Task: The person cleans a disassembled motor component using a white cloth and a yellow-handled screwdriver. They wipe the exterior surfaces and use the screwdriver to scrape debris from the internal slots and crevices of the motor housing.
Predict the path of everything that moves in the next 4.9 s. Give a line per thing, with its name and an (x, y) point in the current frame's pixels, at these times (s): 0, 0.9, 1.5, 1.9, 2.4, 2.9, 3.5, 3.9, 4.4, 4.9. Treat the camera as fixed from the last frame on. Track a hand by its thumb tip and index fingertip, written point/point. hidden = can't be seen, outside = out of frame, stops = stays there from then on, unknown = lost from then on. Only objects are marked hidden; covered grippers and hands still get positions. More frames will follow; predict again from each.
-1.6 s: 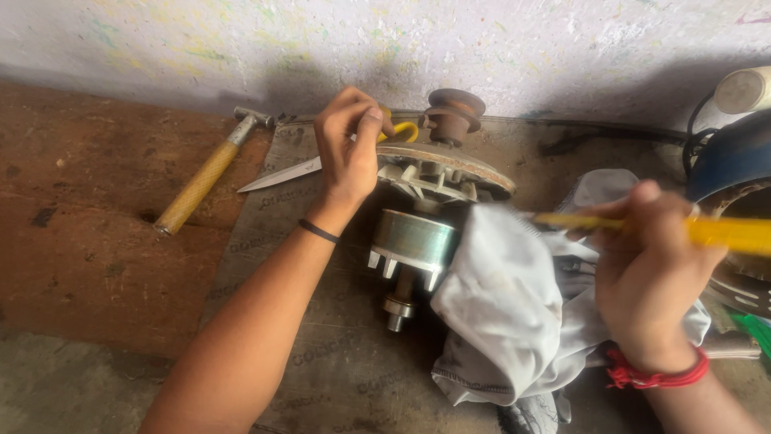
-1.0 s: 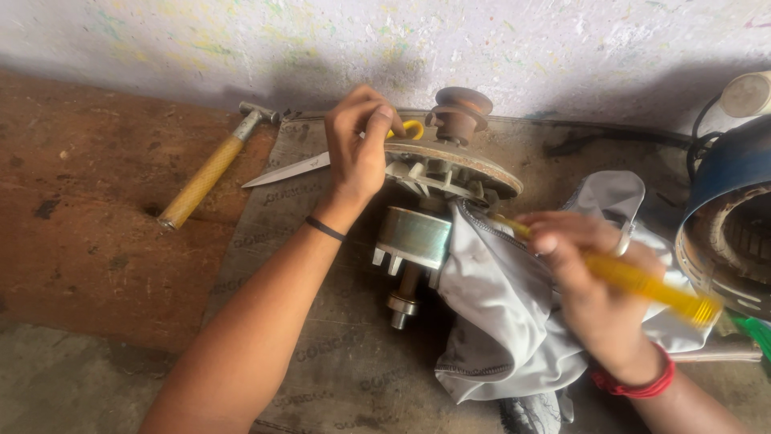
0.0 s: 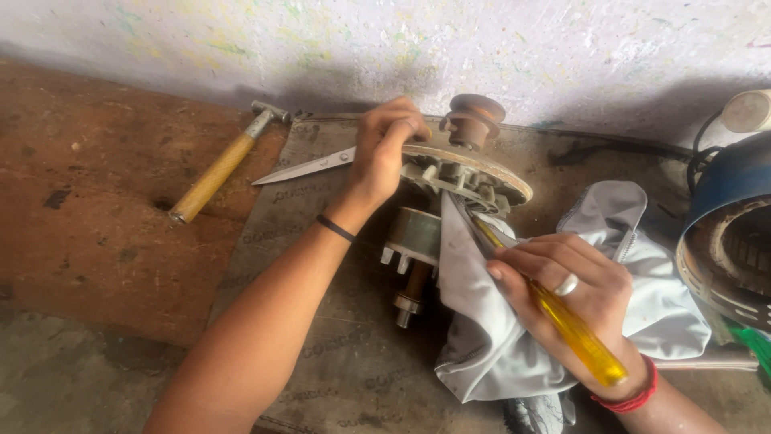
motor rotor with end cover and pulley: (438, 205) (440, 205) (441, 198) (442, 202) (444, 207) (446, 205) (450, 207) (451, 207) (449, 206) (460, 210)
white cloth: (530, 332) (525, 324) (544, 307) (512, 331) (530, 315) (531, 314) (537, 316) (537, 319) (532, 312) (545, 311)
yellow-handled screwdriver: (536, 291) (565, 290) (634, 345) (539, 307) (579, 283) (591, 296) (646, 305) (600, 289) (589, 271) (639, 239)
left hand: (410, 119)/(419, 142) (418, 123)/(417, 147) (414, 122)/(418, 143) (418, 121)/(417, 142) (427, 121)/(417, 143) (471, 177)/(443, 165) (481, 182)/(445, 160) (483, 183)/(446, 162) (480, 178)/(446, 161) (471, 176)/(440, 166)
right hand: (486, 264)/(506, 265) (518, 241)/(519, 261) (619, 288)/(603, 313) (499, 258)/(510, 275) (531, 234)/(537, 256) (543, 238)/(545, 259) (605, 240)/(595, 274) (557, 241)/(565, 264) (543, 225)/(543, 249) (604, 205)/(575, 228)

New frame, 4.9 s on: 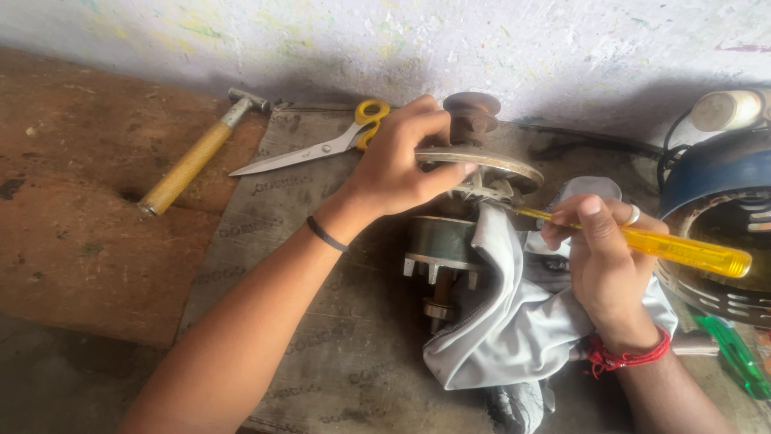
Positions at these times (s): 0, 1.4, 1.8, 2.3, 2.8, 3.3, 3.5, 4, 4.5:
yellow-handled screwdriver: (626, 237) (605, 264) (579, 269) (563, 281) (625, 267) (601, 268) (584, 265) (611, 263) (591, 257)
left hand: (467, 173)/(434, 163) (445, 167)/(432, 154) stops
right hand: (594, 204)/(565, 226) (563, 232)/(547, 245) (534, 234)/(525, 238) (528, 248)/(522, 257) (582, 234)/(562, 247) (553, 237)/(539, 241) (539, 236)/(529, 242) (565, 228)/(550, 240) (543, 221)/(529, 229)

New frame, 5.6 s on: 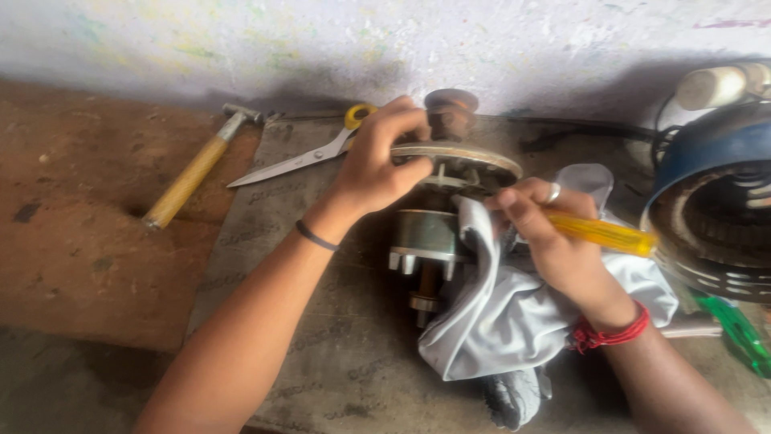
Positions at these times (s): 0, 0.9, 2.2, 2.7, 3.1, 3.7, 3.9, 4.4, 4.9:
motor rotor with end cover and pulley: (436, 203) (437, 203) (437, 203) (436, 206) (439, 206) (432, 205) (421, 202) stops
white cloth: (524, 299) (529, 297) (518, 310) (540, 286) (540, 303) (569, 258) (571, 273) (573, 277) (581, 274)
yellow-handled screwdriver: (560, 222) (598, 233) (516, 254) (562, 235) (534, 236) (480, 268) (466, 276) (463, 273) (491, 250)
left hand: (424, 162)/(415, 152) (427, 168)/(415, 155) (424, 163)/(414, 150) (417, 167)/(408, 151) (427, 173)/(416, 155) (407, 163)/(409, 149) (395, 157)/(399, 147) (395, 164)/(411, 152) (377, 166)/(407, 138)
right hand: (511, 200)/(496, 209) (556, 207)/(540, 226) (510, 247)/(511, 203) (549, 251)/(570, 250) (500, 247)/(498, 228) (455, 295)/(464, 266) (452, 293)/(458, 273) (447, 284)/(458, 270) (486, 262)/(477, 240)

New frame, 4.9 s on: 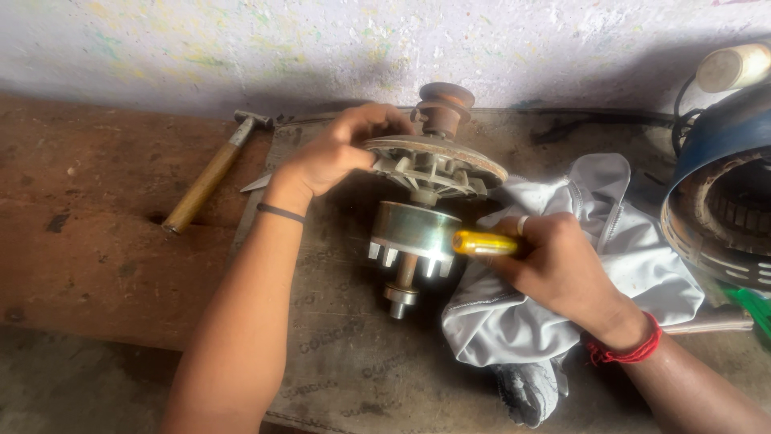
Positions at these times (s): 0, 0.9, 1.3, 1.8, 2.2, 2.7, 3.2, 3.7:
white cloth: (596, 265) (546, 297) (542, 288) (551, 282) (535, 288) (515, 305) (514, 325) (547, 273)
yellow-handled screwdriver: (496, 244) (536, 180) stops
left hand: (380, 165)/(407, 135) (400, 183)/(413, 145) (388, 167)/(408, 128) (381, 155)/(416, 121) (397, 170)/(417, 140) (401, 171)/(421, 146) (392, 169)/(415, 147) (390, 161)/(409, 138)
right hand: (494, 256)/(485, 234) (497, 235)/(512, 229) (508, 226)/(538, 219) (531, 217)/(547, 206) (507, 219)/(511, 192) (473, 225)/(483, 197) (478, 261)/(486, 245) (569, 203)/(570, 198)

